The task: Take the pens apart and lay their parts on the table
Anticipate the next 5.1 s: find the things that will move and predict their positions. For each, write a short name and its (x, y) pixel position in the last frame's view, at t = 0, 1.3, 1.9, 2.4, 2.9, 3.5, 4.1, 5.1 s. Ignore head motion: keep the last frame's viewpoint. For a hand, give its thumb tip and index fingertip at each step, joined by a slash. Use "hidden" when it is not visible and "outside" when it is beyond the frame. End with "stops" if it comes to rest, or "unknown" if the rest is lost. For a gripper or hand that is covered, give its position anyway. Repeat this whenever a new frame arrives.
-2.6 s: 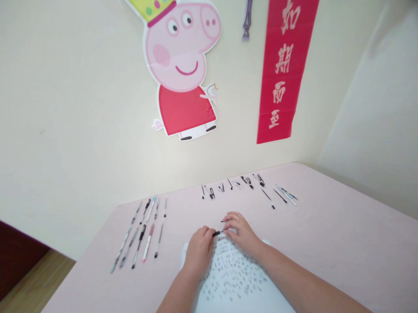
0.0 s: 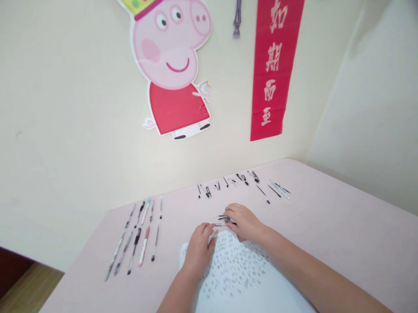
pen with black grip: (229, 221) hidden hidden hidden hidden hidden (250, 201) (250, 201)
thin ink refill: (223, 216) hidden (240, 196) (245, 194) stops
pen cap with black clip: (225, 218) hidden hidden hidden hidden hidden (252, 199) (252, 199)
left hand: (212, 239)/(217, 227) (211, 239)/(215, 233) (212, 238)/(215, 234) (211, 238)/(215, 234) (211, 238)/(215, 234) (211, 237)/(216, 234) (207, 236)/(211, 236) (173, 231)/(163, 229)
right hand: (228, 225)/(224, 219) (243, 199)/(239, 193) (245, 199)/(245, 194) (251, 198)/(249, 197) (252, 197)/(250, 196) (238, 202)/(236, 197) (217, 229)/(213, 231) (217, 229)/(212, 232)

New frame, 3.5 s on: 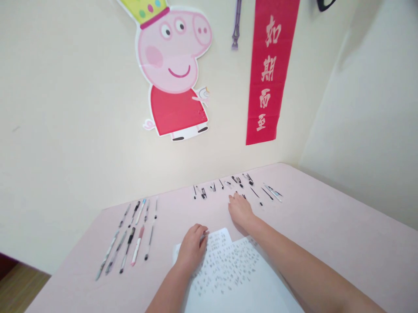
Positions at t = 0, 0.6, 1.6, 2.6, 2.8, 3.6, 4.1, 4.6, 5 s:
clear pen with black end: (150, 243) (150, 243) hidden (165, 226) (174, 218) (197, 229) stops
left hand: (205, 237)/(209, 233) (201, 235)/(205, 236) (167, 231)/(157, 228) (164, 229)/(169, 224) (170, 226)/(176, 217) (199, 229)/(202, 230) (199, 231)/(202, 233) (199, 231)/(203, 233) (199, 230)/(203, 229)
right hand: (232, 203)/(230, 199) (211, 229)/(207, 231) (211, 229)/(206, 232) (211, 229)/(205, 232) (211, 229)/(205, 231) (206, 226)/(203, 225) stops

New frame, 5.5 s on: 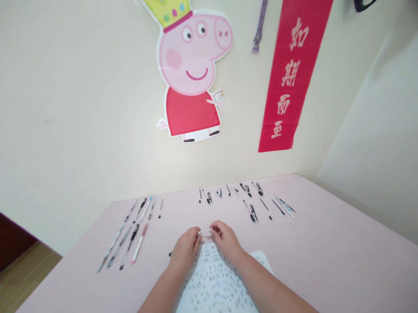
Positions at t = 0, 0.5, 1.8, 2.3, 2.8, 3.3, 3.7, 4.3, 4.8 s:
left hand: (199, 237)/(201, 233) (198, 237)/(201, 239) (190, 227)/(191, 223) (195, 229)/(195, 225) stops
right hand: (212, 231)/(210, 231) (214, 233)/(212, 233) (210, 230)/(207, 236) (210, 230)/(207, 237) (208, 232)/(207, 237) (210, 229)/(210, 240) (210, 233)/(209, 235) stops

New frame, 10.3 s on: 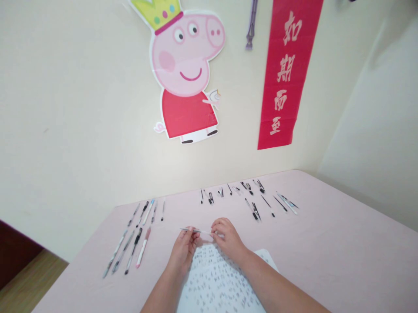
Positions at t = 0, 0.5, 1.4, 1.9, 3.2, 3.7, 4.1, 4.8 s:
black ink refill: (193, 230) (194, 230) (206, 226) (206, 226) (206, 226) (203, 226) (209, 221) (238, 209)
left hand: (194, 228)/(193, 230) (180, 228)/(181, 230) (186, 228)/(186, 228) (203, 234)/(202, 233) (214, 247)/(212, 256) stops
right hand: (213, 235)/(211, 236) (217, 229)/(215, 231) (226, 227)/(224, 229) (212, 238)/(211, 235) (214, 240)/(210, 229) (210, 240)/(199, 230) (213, 233)/(205, 224) (240, 220)/(234, 206)

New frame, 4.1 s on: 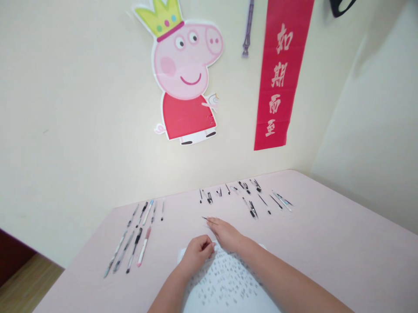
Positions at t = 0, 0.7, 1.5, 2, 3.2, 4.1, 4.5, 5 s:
black ink refill: (208, 219) (236, 207) stops
left hand: (214, 244)/(212, 252) (214, 244)/(213, 252) (213, 245)/(213, 252) (213, 245)/(213, 252) (210, 248)/(212, 250) (197, 227)/(199, 221) (180, 219)/(182, 213) (173, 215)/(170, 211)
right hand: (213, 230)/(205, 222) (238, 218)/(233, 205) (240, 216)/(236, 205) (241, 215)/(237, 204) (214, 240)/(205, 241) (215, 231)/(208, 222) (215, 234)/(206, 235) (211, 230)/(206, 235)

